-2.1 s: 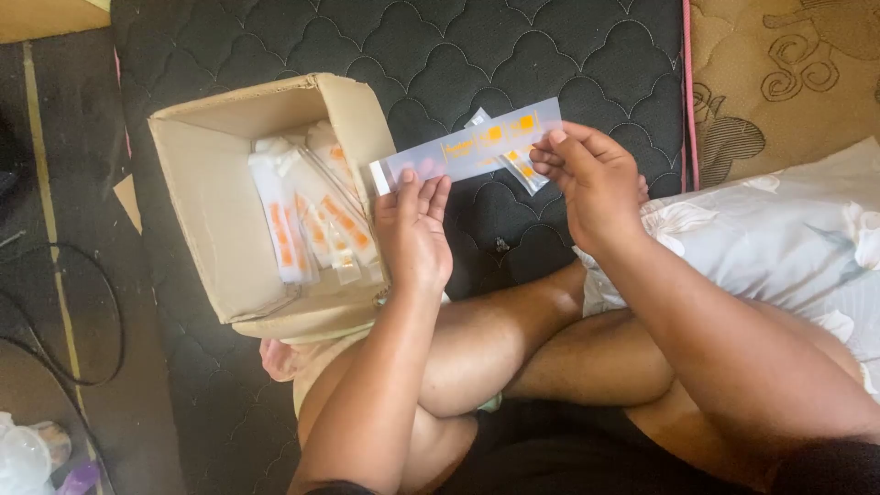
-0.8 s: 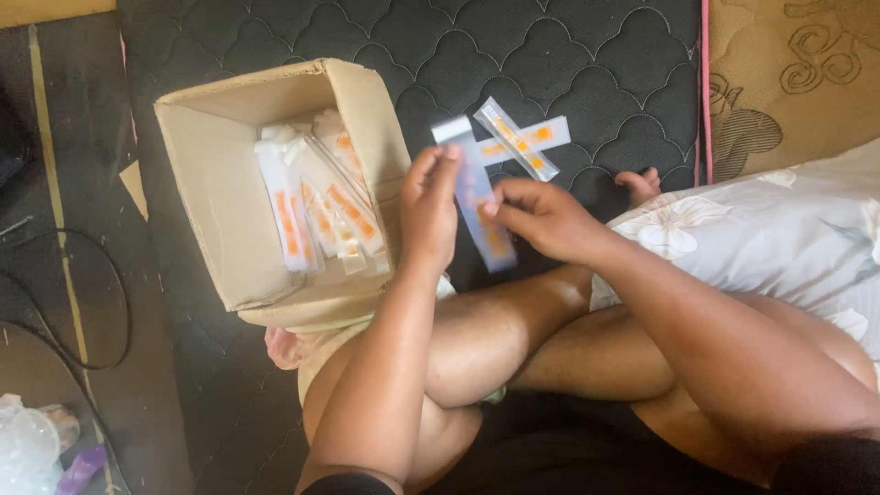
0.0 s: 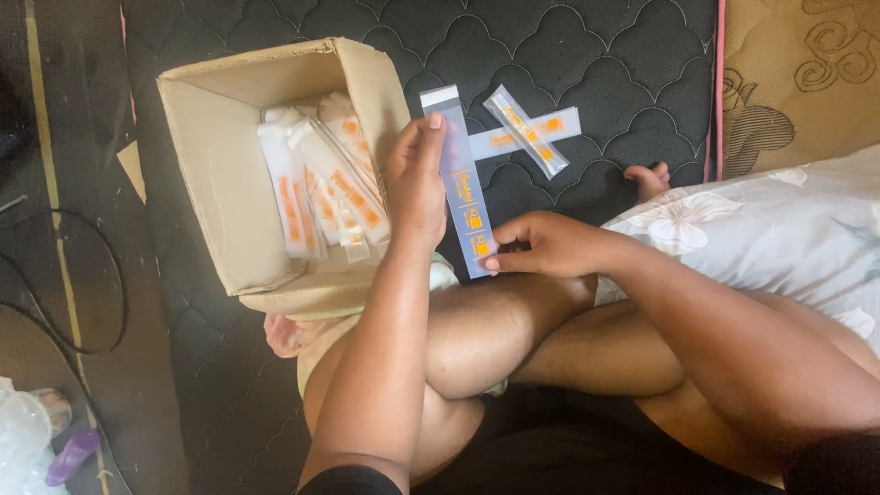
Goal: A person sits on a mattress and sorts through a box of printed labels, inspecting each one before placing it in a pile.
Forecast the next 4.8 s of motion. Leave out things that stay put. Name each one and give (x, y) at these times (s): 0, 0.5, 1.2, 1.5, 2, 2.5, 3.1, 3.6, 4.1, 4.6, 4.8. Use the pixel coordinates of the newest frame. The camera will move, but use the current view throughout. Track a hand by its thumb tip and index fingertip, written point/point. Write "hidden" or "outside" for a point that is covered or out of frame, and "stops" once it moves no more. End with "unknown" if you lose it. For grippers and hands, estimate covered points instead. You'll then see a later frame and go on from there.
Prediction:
translucent plastic sleeve with orange print: (459, 180) (556, 143) (524, 108) (513, 108) (513, 110) (526, 188) (479, 206) (481, 212) (550, 161) (534, 131) (538, 113)
left hand: (436, 114)/(449, 132) (486, 159)/(500, 174) (425, 154)/(433, 161) (415, 147)/(423, 148) (412, 143)/(421, 143) (501, 158)/(508, 168) (416, 128)/(417, 140) (424, 129)/(423, 139) (461, 138)/(483, 151) (481, 157)/(477, 155) (454, 149)/(453, 146)
right hand: (485, 267)/(479, 269) (518, 168)/(522, 203) (599, 101)/(588, 117) (599, 98)/(589, 109) (595, 100)/(588, 106) (526, 165)/(521, 179) (495, 273)/(503, 287) (491, 284)/(503, 299) (518, 161)/(495, 151) (532, 145)/(523, 152) (562, 123)/(561, 112)

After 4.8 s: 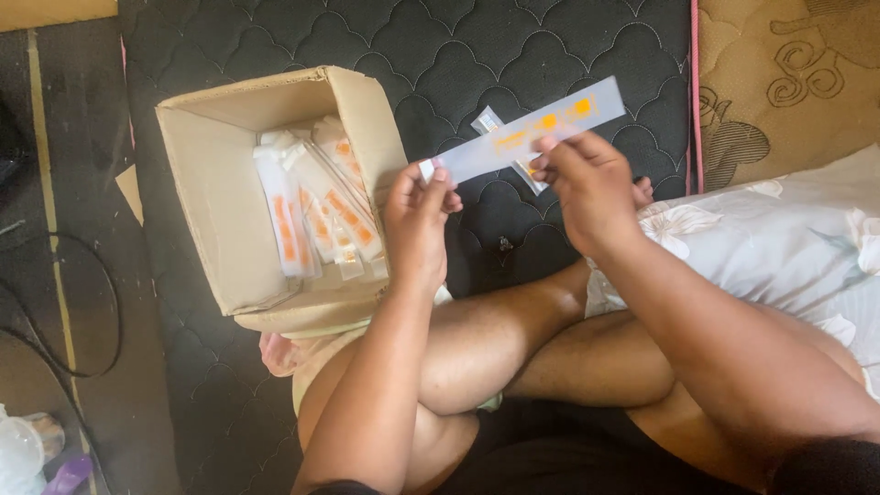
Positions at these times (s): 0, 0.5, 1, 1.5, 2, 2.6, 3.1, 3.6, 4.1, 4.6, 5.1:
translucent plastic sleeve with orange print: (523, 136) (490, 137) (502, 151) (553, 166) (504, 139) (483, 140) (496, 192) (456, 211) (439, 204) (483, 198) (549, 151)
left hand: (443, 171)/(442, 168) (418, 164)/(420, 162) (438, 172)/(436, 169) (489, 183)/(477, 169) (437, 171)/(435, 166) (415, 164)/(414, 164) (485, 174)/(489, 191) (438, 144)/(438, 164) (419, 135)/(423, 158) (429, 142)/(453, 141) (491, 177)/(492, 187)
right hand: (547, 144)/(546, 134) (588, 113)/(579, 104) (582, 122)/(574, 124) (494, 185)/(495, 205) (549, 142)/(560, 136) (573, 127)/(572, 123) (505, 182)/(504, 189) (482, 238)/(476, 237) (478, 289)/(474, 288) (470, 257)/(468, 264) (510, 177)/(514, 200)

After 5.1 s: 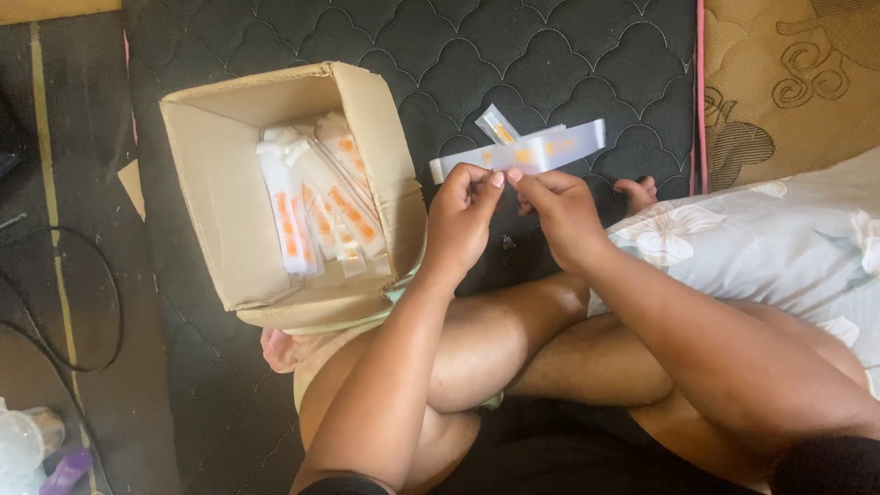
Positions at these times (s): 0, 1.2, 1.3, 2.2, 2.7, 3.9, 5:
translucent plastic sleeve with orange print: (554, 150) (539, 123) (536, 124) (488, 170) (485, 194) (546, 148) (531, 135)
left hand: (496, 175)/(497, 185) (462, 164)/(450, 153) (457, 165)/(449, 154) (450, 154)/(453, 146) (477, 168)/(475, 148) (498, 171)/(493, 154) (450, 162)/(455, 153)
right hand: (515, 176)/(519, 199) (575, 122)/(574, 127) (576, 121)/(576, 127) (564, 136)/(585, 106) (493, 203)/(496, 206) (512, 169)/(525, 195) (584, 120)/(572, 134)

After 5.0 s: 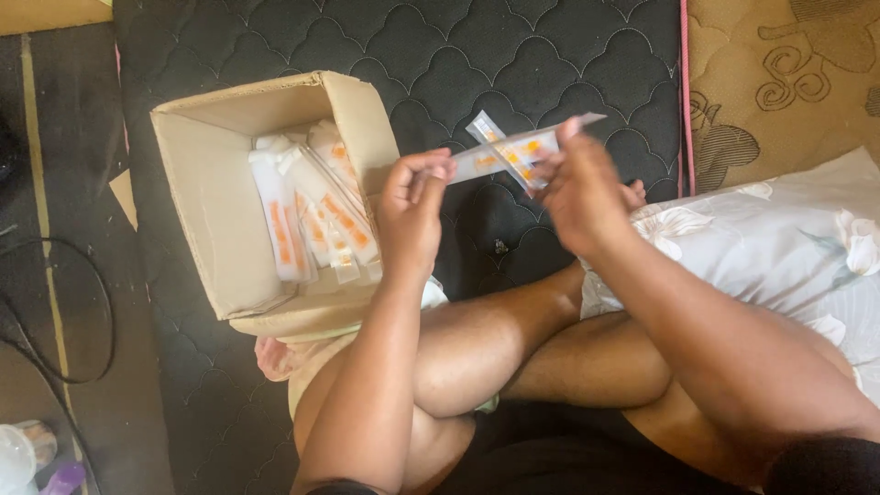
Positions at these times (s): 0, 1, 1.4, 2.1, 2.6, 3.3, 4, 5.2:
translucent plastic sleeve with orange print: (520, 142) (481, 139) (480, 139) (478, 197) (433, 197) (530, 154) (517, 128) (491, 211)
left hand: (440, 170)/(445, 160) (424, 165)/(417, 160) (416, 161)/(411, 161) (467, 164)/(466, 178) (405, 133)/(410, 140) (456, 165)/(480, 177) (423, 177)/(426, 181) (473, 180)/(477, 186)
right hand: (572, 126)/(560, 140) (555, 131)/(560, 122) (563, 127)/(561, 120) (489, 198)/(489, 209) (476, 287)/(472, 281) (507, 178)/(498, 198) (574, 124)/(566, 138) (502, 184)/(497, 200)

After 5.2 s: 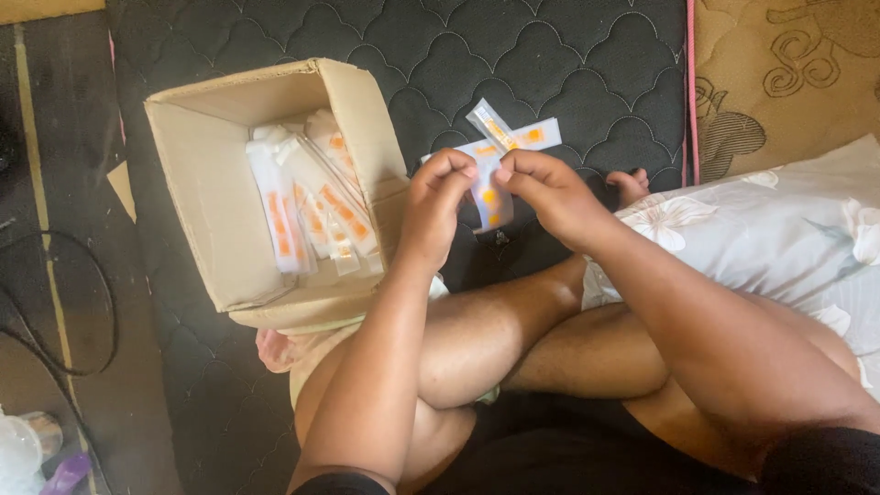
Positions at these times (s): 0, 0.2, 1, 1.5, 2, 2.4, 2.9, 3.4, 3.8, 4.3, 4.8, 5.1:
translucent plastic sleeve with orange print: (491, 201) (474, 209) (478, 193) (506, 143) (487, 123) (500, 115) (548, 139) (499, 127) (480, 129) (482, 180) (444, 194) (428, 189)
left hand: (473, 169)/(477, 176) (442, 161)/(444, 163) (413, 135)/(437, 134) (457, 161)/(453, 149) (413, 144)/(409, 138) (420, 148)/(417, 145) (470, 170)/(465, 143) (434, 160)/(431, 146) (413, 149)/(412, 143) (484, 158)/(488, 157) (424, 126)/(429, 122) (402, 113)/(411, 128)
right hand: (502, 173)/(497, 189) (482, 201)/(478, 221) (467, 240)/(475, 252) (513, 158)/(514, 174) (583, 102)/(572, 98) (592, 100)/(592, 87) (506, 162)/(506, 159) (558, 121)/(564, 116) (567, 111)/(570, 106) (491, 174)/(491, 168) (473, 238)/(471, 237) (475, 278)/(473, 277)

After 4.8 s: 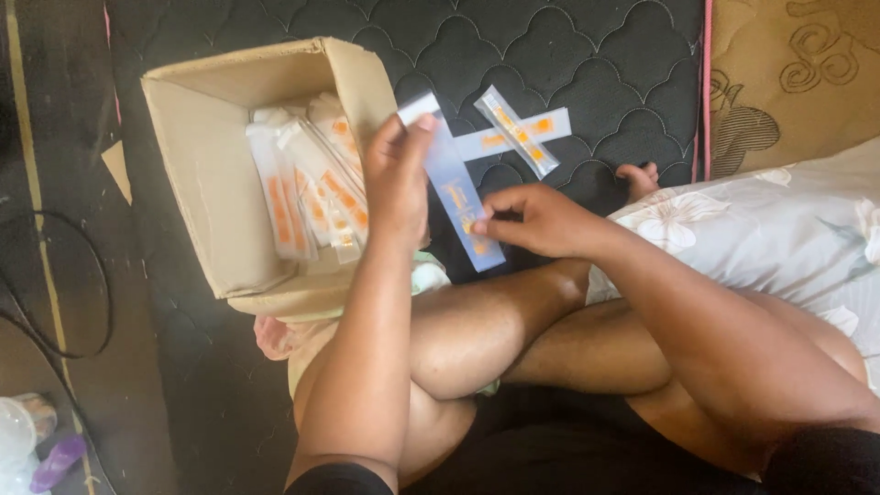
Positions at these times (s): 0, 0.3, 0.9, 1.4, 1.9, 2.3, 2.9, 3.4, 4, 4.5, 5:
translucent plastic sleeve with orange print: (452, 182) (437, 176) (563, 119) (545, 102) (518, 93) (513, 97) (488, 167) (464, 212) (527, 132) (509, 103) (504, 103)
left hand: (436, 110)/(441, 106) (414, 95)/(422, 111) (497, 157)/(504, 171) (440, 146)/(450, 156) (418, 128)/(422, 125) (416, 126)/(417, 118) (474, 139)/(479, 135) (431, 114)/(436, 114) (475, 149)/(476, 128) (436, 138)/(434, 131) (426, 134)/(427, 128)
right hand: (480, 229)/(479, 227) (482, 270)/(479, 269) (514, 142)/(498, 154) (570, 109)/(559, 115) (586, 93)/(576, 101) (578, 97)/(582, 78) (502, 166)/(498, 165) (474, 268)/(487, 274) (510, 151)/(514, 182) (588, 93)/(593, 84) (609, 80)/(603, 73)

